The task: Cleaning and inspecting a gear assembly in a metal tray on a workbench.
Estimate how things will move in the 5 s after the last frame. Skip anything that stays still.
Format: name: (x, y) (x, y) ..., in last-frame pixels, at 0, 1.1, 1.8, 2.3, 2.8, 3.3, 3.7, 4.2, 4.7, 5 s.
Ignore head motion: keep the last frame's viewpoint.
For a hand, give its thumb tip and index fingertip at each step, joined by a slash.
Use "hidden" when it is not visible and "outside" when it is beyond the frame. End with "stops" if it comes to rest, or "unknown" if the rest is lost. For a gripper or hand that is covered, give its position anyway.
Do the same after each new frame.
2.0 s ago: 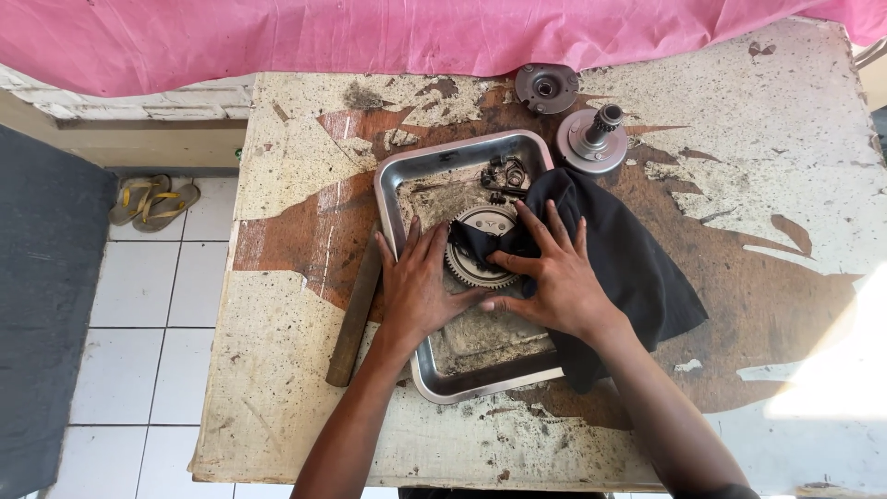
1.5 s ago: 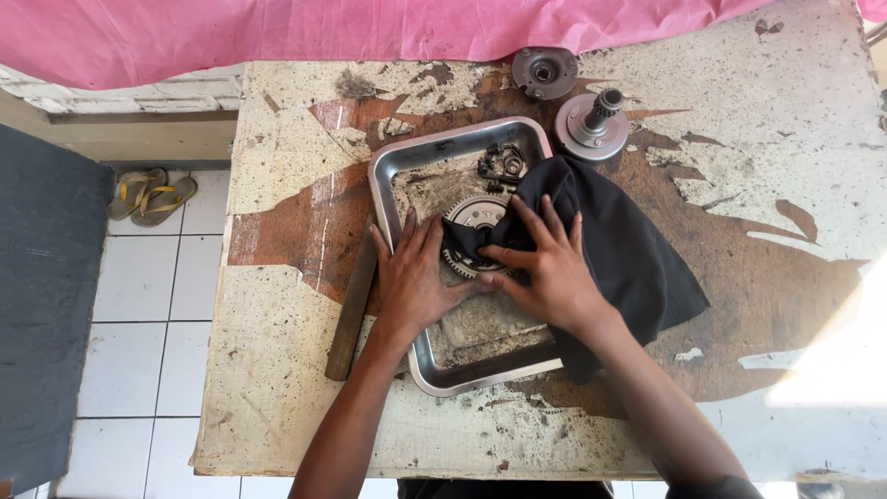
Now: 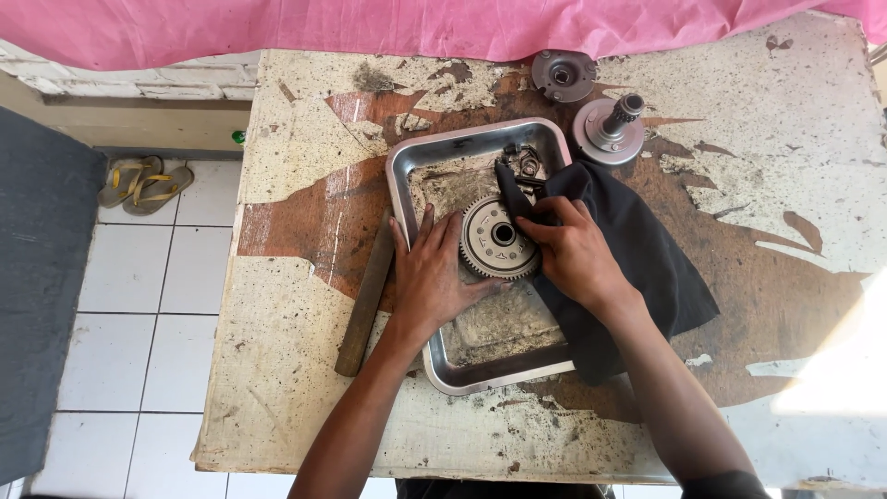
black cloth: (635, 266) (612, 286) (612, 287) (630, 263) (634, 264) (641, 271) stops
right hand: (538, 241)/(514, 223) (500, 214)/(478, 219) (488, 220)/(486, 218) (480, 204)/(482, 201) (485, 209)/(491, 206) (528, 241)/(533, 239) (522, 240)/(529, 237) (518, 230)/(518, 223) (516, 214)/(507, 201) (544, 271)/(536, 262)

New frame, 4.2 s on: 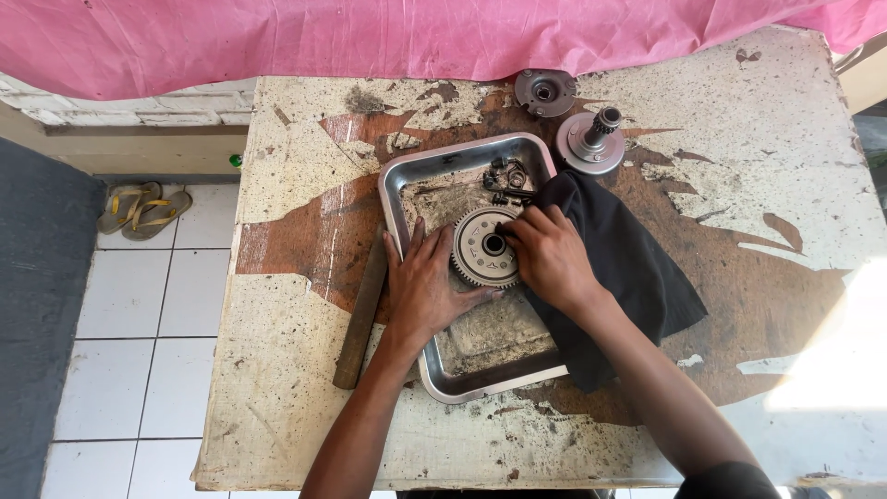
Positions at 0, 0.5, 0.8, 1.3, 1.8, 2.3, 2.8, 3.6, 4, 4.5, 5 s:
left hand: (496, 292)/(452, 229) (499, 293)/(452, 230) (495, 295)/(454, 231) (497, 295)/(454, 232) (490, 295)/(452, 229) (488, 299)/(454, 229) (498, 303)/(456, 232) (488, 301)/(452, 232) (474, 297)/(448, 234) (496, 301)/(447, 234) (497, 300)/(451, 234)
right hand: (507, 239)/(507, 233) (504, 224)/(495, 212) (534, 278)/(526, 269) (537, 259)/(533, 249) (538, 268)/(536, 256) (534, 224)/(531, 214) (520, 295)/(512, 289) (486, 290)/(481, 284) (474, 291)/(475, 287) (473, 231)/(471, 220) (488, 217)/(487, 208)

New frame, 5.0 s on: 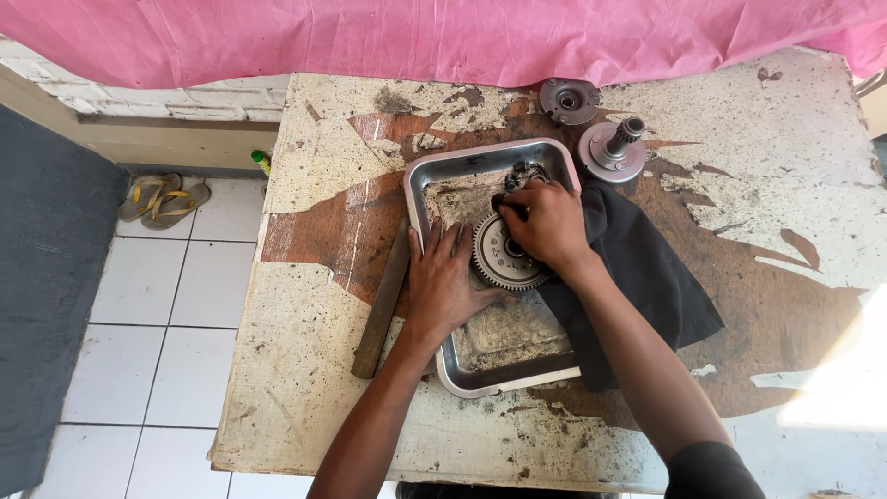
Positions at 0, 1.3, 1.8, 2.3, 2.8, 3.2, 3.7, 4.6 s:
right hand: (507, 213)/(507, 205) (533, 220)/(520, 217) (519, 215)/(510, 214) (493, 218)/(498, 227) (498, 264)/(495, 275) (582, 278)/(559, 273) (549, 282)/(541, 276) (552, 244)/(553, 230)

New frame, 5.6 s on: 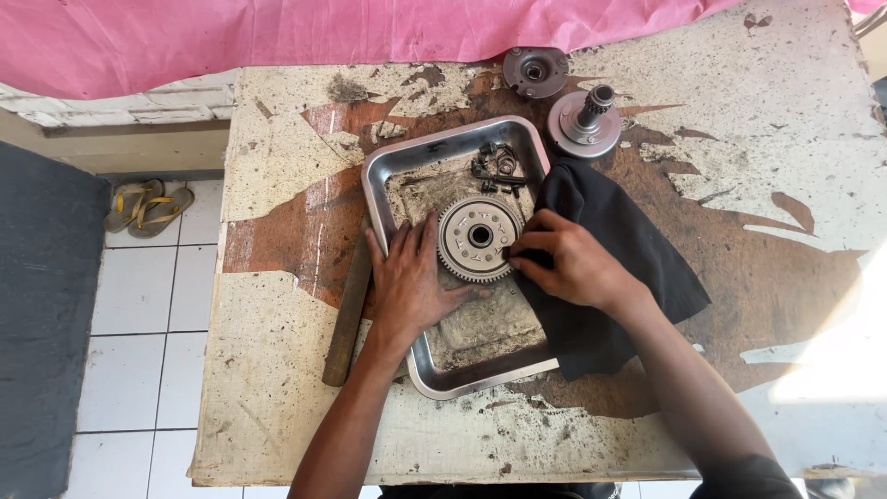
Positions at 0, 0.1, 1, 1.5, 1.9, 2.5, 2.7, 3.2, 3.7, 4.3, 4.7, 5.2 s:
right hand: (520, 266)/(515, 254) (519, 263)/(516, 252) (520, 256)/(520, 249) (522, 242)/(518, 234) (514, 218)/(511, 211) (505, 242)/(500, 232) (505, 256)/(501, 247) (506, 259)/(501, 253) (505, 260)/(504, 257) (502, 260)/(500, 258) (487, 269)/(486, 268) (472, 266)/(471, 266)

